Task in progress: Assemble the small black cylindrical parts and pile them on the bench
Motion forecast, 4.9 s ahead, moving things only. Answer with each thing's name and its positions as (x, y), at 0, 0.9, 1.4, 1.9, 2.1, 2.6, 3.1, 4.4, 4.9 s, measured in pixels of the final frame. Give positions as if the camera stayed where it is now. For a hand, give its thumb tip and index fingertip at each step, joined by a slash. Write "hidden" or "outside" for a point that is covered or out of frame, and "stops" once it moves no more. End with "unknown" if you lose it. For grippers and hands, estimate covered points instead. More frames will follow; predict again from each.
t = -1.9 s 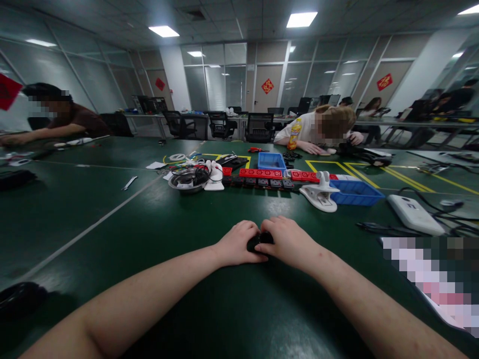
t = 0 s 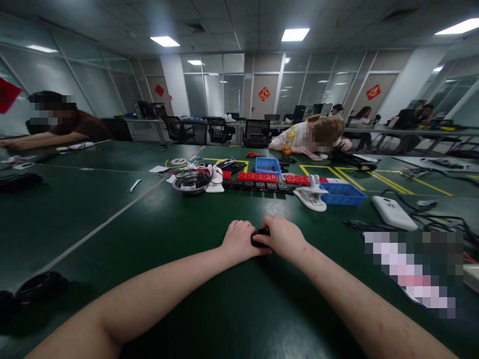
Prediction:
black ring cap: (262, 236) (263, 242) (265, 241) (259, 245) (264, 244) (265, 246) (263, 247) (263, 248) (269, 246)
left hand: (271, 253)/(255, 241) (268, 263)/(263, 231) (266, 256)/(263, 241) (264, 263)/(263, 237) (266, 264)/(260, 239) (266, 260)/(263, 247) (266, 264)/(271, 244) (265, 261)/(266, 247) (271, 265)/(262, 242)
right hand: (257, 236)/(264, 232) (264, 241)/(268, 226) (262, 244)/(258, 234) (262, 248)/(254, 233) (257, 248)/(260, 232) (265, 247)/(259, 237) (267, 247)/(257, 236) (271, 251)/(257, 245) (262, 244)/(268, 234)

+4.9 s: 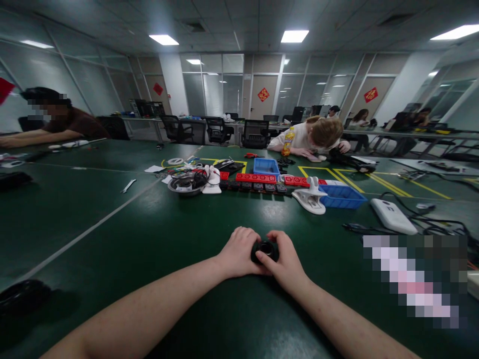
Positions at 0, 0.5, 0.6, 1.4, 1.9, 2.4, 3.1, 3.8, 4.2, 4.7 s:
right hand: (259, 249)/(266, 238) (265, 252)/(256, 242) (267, 254)/(254, 244) (261, 251)/(262, 245) (271, 255)/(256, 249) (258, 253)/(262, 238) (266, 254)/(256, 244) (257, 255)/(263, 239) (260, 254)/(260, 245) (267, 256)/(252, 250)

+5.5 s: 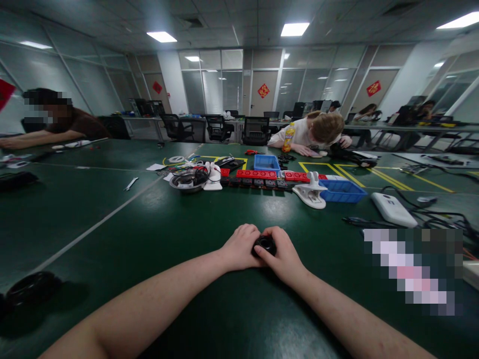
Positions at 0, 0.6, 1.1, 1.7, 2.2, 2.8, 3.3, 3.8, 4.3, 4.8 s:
left hand: (267, 263)/(261, 244) (262, 263)/(266, 242) (268, 264)/(260, 243) (264, 266)/(270, 245) (270, 275)/(266, 242) (265, 264)/(267, 244) (262, 265)/(269, 247) (267, 264)/(260, 245) (263, 262)/(268, 247) (269, 271)/(269, 241)
right hand: (257, 246)/(262, 240) (266, 249)/(255, 235) (258, 246)/(264, 236) (271, 248)/(253, 243) (261, 245)/(264, 225) (265, 247)/(254, 239) (268, 251)/(252, 250) (257, 248)/(262, 241) (268, 248)/(253, 246) (269, 242)/(265, 228)

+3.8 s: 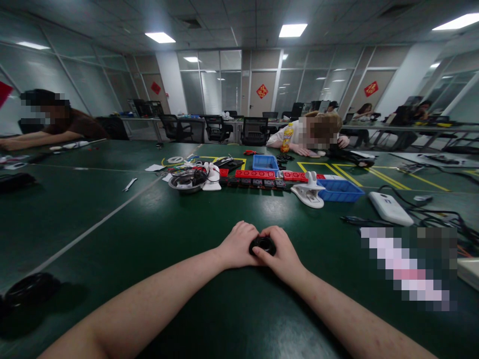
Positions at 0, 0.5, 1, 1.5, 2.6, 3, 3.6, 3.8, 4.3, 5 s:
left hand: (266, 263)/(258, 244) (261, 261)/(266, 246) (268, 270)/(267, 241) (265, 261)/(264, 242) (269, 266)/(260, 239) (265, 261)/(266, 242) (268, 272)/(266, 231) (269, 271)/(264, 232) (266, 260)/(263, 240) (267, 270)/(268, 236)
right hand: (255, 247)/(260, 240) (266, 247)/(251, 245) (267, 241)/(263, 228) (261, 244)/(259, 238) (256, 245)/(261, 237) (263, 244)/(254, 236) (261, 246)/(259, 228) (257, 245)/(260, 231) (262, 245)/(256, 237) (260, 249)/(254, 235)

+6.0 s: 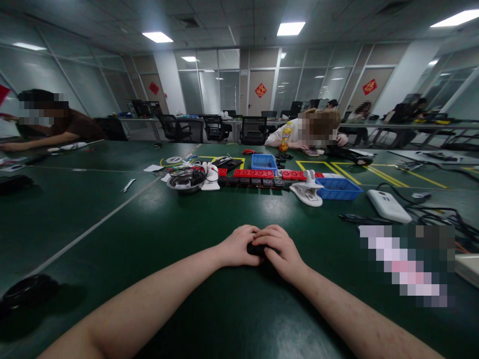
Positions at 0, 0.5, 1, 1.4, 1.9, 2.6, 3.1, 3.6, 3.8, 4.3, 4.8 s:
left hand: (260, 261)/(267, 247) (269, 267)/(260, 238) (265, 262)/(265, 241) (261, 264)/(266, 244) (268, 267)/(263, 237) (263, 263)/(265, 246) (266, 268)/(266, 238) (268, 267)/(259, 244) (267, 265)/(262, 245) (264, 264)/(264, 249) (269, 269)/(262, 241)
right hand: (266, 247)/(252, 247) (259, 242)/(260, 229) (259, 244)/(257, 239) (266, 248)/(252, 245) (256, 245)/(257, 233) (267, 251)/(254, 247) (266, 248)/(256, 240) (256, 245)/(260, 240) (260, 244)/(259, 240) (268, 250)/(256, 252) (257, 246)/(260, 234)

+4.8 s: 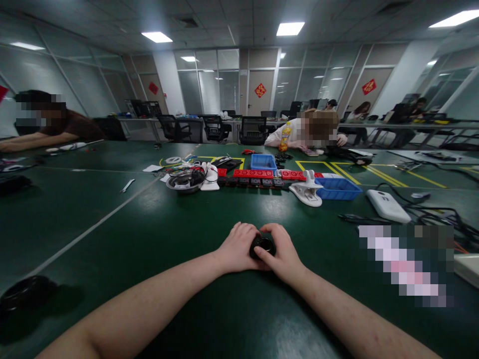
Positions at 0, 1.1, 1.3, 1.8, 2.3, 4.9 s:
black cylindrical threaded part: (254, 249) (251, 251) (252, 253) (253, 249) (253, 238) (67, 243)
black ring cap: (263, 245) (261, 253) (263, 250) (263, 245) (271, 228) (268, 239)
left hand: (268, 270)/(262, 241) (260, 265)/(264, 248) (264, 271)/(268, 242) (264, 263)/(264, 244) (260, 249)/(258, 233) (90, 244)/(65, 243)
right hand: (256, 247)/(260, 235) (266, 256)/(257, 252) (261, 247)/(256, 236) (255, 246)/(257, 238) (269, 232)/(270, 221) (266, 243)/(265, 224)

